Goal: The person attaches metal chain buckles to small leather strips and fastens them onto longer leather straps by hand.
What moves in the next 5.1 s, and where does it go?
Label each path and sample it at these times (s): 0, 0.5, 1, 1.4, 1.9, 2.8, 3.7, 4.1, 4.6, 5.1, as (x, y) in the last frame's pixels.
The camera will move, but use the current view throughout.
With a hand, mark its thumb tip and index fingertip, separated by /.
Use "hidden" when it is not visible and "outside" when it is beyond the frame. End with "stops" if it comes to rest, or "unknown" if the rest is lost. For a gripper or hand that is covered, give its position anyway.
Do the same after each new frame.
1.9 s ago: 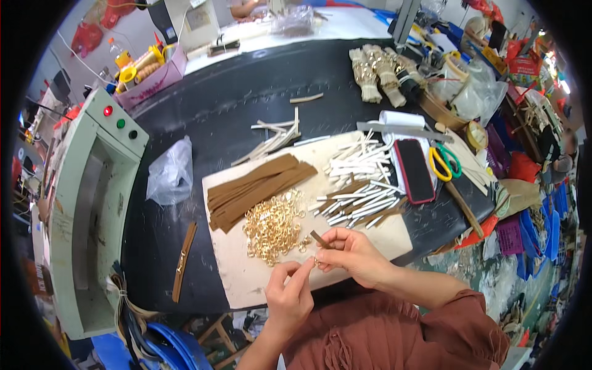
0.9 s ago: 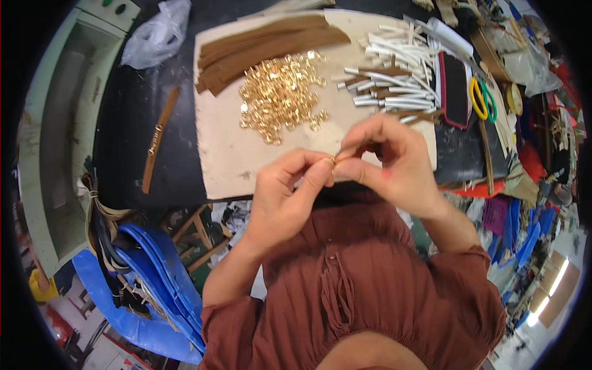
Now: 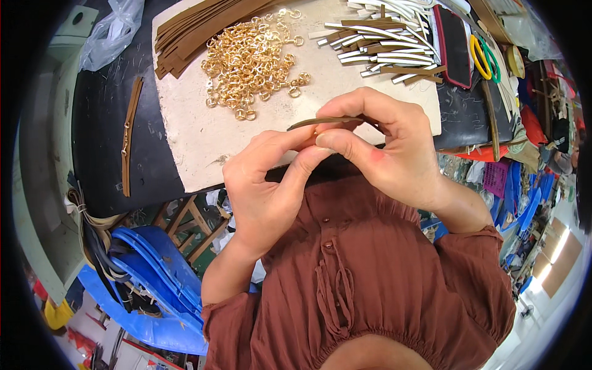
gold chain buckle: (315, 136) (297, 124) (300, 129) (309, 135) (301, 157) (297, 163) (331, 143) (333, 150) (272, 158) (321, 164)
short brown leather strip: (333, 120) (324, 110) (314, 132) (308, 127) (343, 136) (326, 153) (385, 126) (358, 143) hidden hidden
left hand: (317, 150)/(314, 128) (295, 139)/(289, 123) (299, 139)/(287, 128) (302, 141)/(298, 129) (298, 158)/(308, 127) (307, 171)/(305, 154) (309, 161)/(317, 139) (303, 161)/(305, 143) (249, 147)/(249, 109) (312, 166)/(319, 149)
right hand: (328, 135)/(321, 117) (348, 129)/(338, 101) (351, 141)/(336, 131) (339, 141)/(328, 127) (344, 144)/(335, 129) (342, 153)/(344, 147) (360, 138)/(360, 135) (360, 138)/(354, 147) (344, 172)/(342, 160) (410, 77)/(406, 66)

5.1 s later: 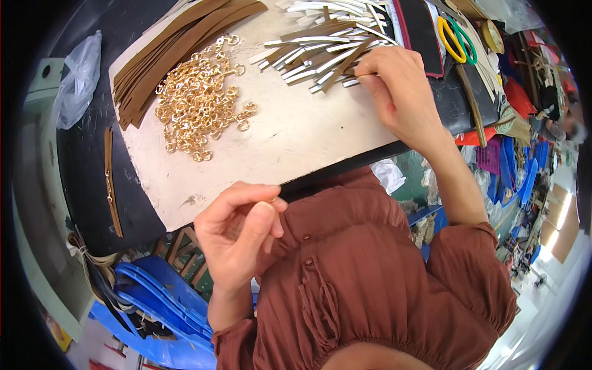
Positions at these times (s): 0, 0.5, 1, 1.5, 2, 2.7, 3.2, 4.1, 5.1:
gold chain buckle: (273, 200) hidden hidden hidden (250, 186) (249, 179) (260, 188) (239, 209) hidden
short brown leather strip: (356, 80) (286, 165) (281, 185) (289, 172) (281, 167) (265, 188) (263, 188) (305, 168) (369, 77)
left hand: (263, 203)/(269, 185) (284, 178)/(284, 162) (277, 191)/(273, 185) (246, 190)/(249, 180) (247, 191)/(248, 168) (248, 190)/(233, 178) (255, 192)/(245, 182) (267, 203)/(244, 179) (189, 39)/(189, 31)
right hand: (368, 81)/(360, 70) (312, 182)/(295, 169) (312, 189)/(289, 179) (360, 150)/(359, 148) (322, 172)/(302, 158) (300, 194)/(287, 187) (289, 189)/(274, 186) (287, 177)/(273, 159) (391, 89)/(388, 97)

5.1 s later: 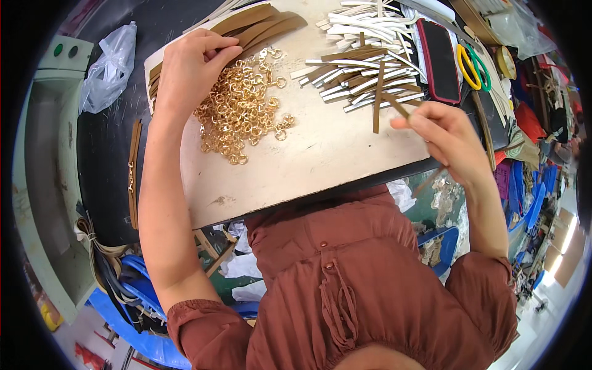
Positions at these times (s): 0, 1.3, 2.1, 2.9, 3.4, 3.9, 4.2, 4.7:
gold chain buckle: hidden hidden (304, 167) (320, 161) (316, 157) (315, 159) (332, 149) (324, 148)
short brown leather strip: (426, 182) (331, 211) (323, 207) hidden hidden hidden (353, 137) (349, 138)
short brown leather strip: (396, 105) (267, 188) (268, 187) (280, 180) (276, 181) (251, 195) (254, 193) (258, 189)
long brown leather strap: (248, 37) (288, 178) (293, 175) (312, 161) (308, 161) (315, 158) (329, 147) (322, 150)
left hand: (231, 49)/(231, 41) (275, 212)/(262, 202) (275, 215)/(265, 203) (269, 210)/(264, 200) (293, 203)/(276, 183) (340, 174)/(325, 132) (325, 165)/(328, 151) (310, 167)/(335, 143)
right hand: (414, 117)/(411, 123) (282, 180)/(296, 186) (279, 180)/(293, 184) (326, 155)/(337, 157) (322, 152)/(331, 151) (335, 151)/(341, 142) (365, 131)/(368, 129) (365, 128)/(367, 124)

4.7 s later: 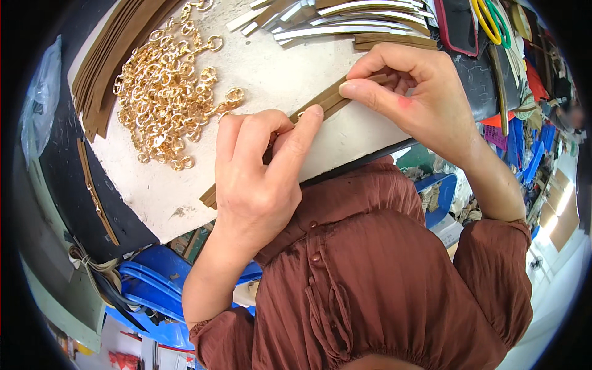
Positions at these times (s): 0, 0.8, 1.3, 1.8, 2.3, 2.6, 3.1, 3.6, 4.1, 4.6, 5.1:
gold chain buckle: (294, 120) (293, 127) (283, 128) (301, 136) (302, 152) (299, 158) (281, 153) (285, 144) (274, 150) (282, 172) (102, 192)
short brown leather strip: (331, 102) (339, 96) (343, 89) (337, 111) (338, 128) (335, 134) (318, 129) (318, 129) (319, 129) (329, 153) (93, 174)
short brown leather strip: (211, 196) (213, 200) (208, 196) (222, 192) (224, 186) (223, 187) (249, 176) (244, 164) (221, 180) (243, 189) (111, 227)
long brown leather strap: (291, 125) (294, 128) (285, 131) (289, 144) (294, 155) (298, 160) (273, 159) (277, 149) (263, 159) (275, 175) (102, 202)
left hand: (280, 148)/(310, 113) (292, 157)/(308, 115) (284, 149)/(301, 112) (287, 172)/(272, 144) (285, 183)/(271, 152) (283, 190)/(272, 161) (239, 208)/(228, 189) (286, 213)/(230, 176) (205, 200)/(188, 190) (214, 213)/(205, 216) (116, 234)/(115, 233)
right hand: (354, 86)/(357, 80) (369, 78)/(375, 74) (418, 83)/(379, 56) (399, 36)/(397, 25) (413, 32)/(410, 19) (371, 61)/(355, 42) (341, 130)/(323, 115) (321, 190)/(311, 116) (344, 126)/(328, 105) (348, 131)/(347, 121) (82, 160)/(81, 154)

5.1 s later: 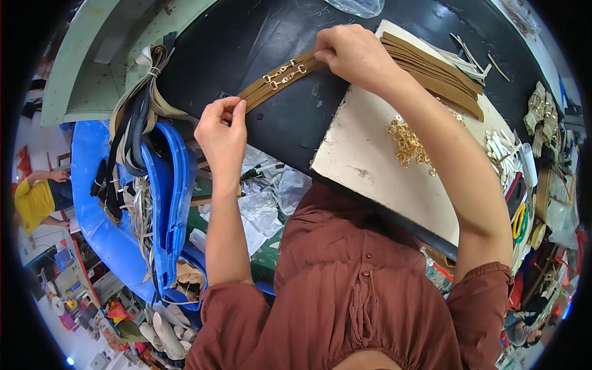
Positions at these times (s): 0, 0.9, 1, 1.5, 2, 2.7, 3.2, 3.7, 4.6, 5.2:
short brown leather strip: (313, 65) (322, 56) stops
short brown leather strip: hidden (463, 172) (465, 173) (454, 195) (455, 207) (468, 222) (461, 166) (482, 161) (487, 183) (461, 192)
gold chain buckle: hidden hidden hidden hidden hidden (439, 165) (446, 167) (456, 168) (460, 190) (448, 179)
white backing paper strip: hidden (462, 169) (464, 172) (463, 190) (462, 211) hidden hidden hidden hidden hidden
left hand: (242, 104)/(239, 102) (422, 173)/(432, 168) (439, 182)/(445, 171) (443, 198)/(453, 183) (437, 197)/(448, 183) (436, 174)/(441, 163) (441, 156)/(440, 154) (442, 169)/(455, 153) (452, 199)/(459, 175) (440, 185)/(444, 170)
right hand: (324, 51)/(325, 47) (468, 179)/(471, 173) (467, 183)/(473, 178) (458, 209)/(468, 198) (469, 218)/(471, 215) (470, 227)/(480, 222) (456, 172)/(465, 166) (466, 168)/(476, 153) (471, 189)/(489, 173) (460, 207)/(474, 200)

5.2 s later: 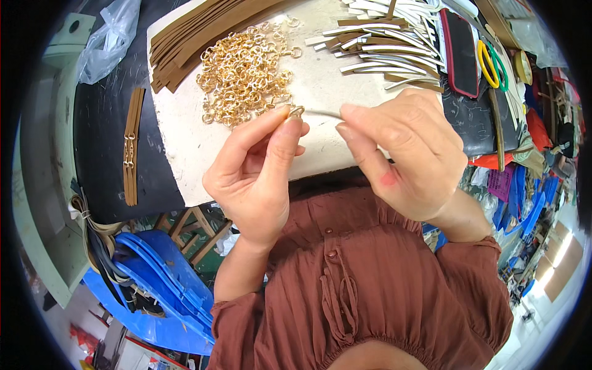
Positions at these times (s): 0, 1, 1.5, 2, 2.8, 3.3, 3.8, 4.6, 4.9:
short brown leather strip: (326, 114) (305, 125) (339, 135) (342, 145) (290, 190) hidden hidden hidden hidden
gold chain buckle: (296, 113) (307, 131) (309, 149) (313, 159) (248, 184) (306, 201) (282, 222) (274, 186) (271, 173)
short brown leather strip: hidden hidden hidden hidden hidden (348, 163) (310, 184) (286, 169) (313, 154)
left hand: (291, 130)/(281, 108) (298, 136)/(295, 127) (300, 153)/(307, 128) (309, 165)/(313, 139) (215, 138)/(218, 116) (339, 179)/(344, 161) (302, 194)/(298, 186) (244, 183)/(245, 169) (273, 181)/(266, 152)
right hand: (352, 128)/(347, 113) (336, 144)/(325, 130) (342, 145)/(337, 129) (345, 152)/(344, 142) (375, 131)/(373, 120) (365, 160)/(357, 157) (336, 187)/(318, 182) (410, 175)/(399, 172) (343, 172)/(329, 157)

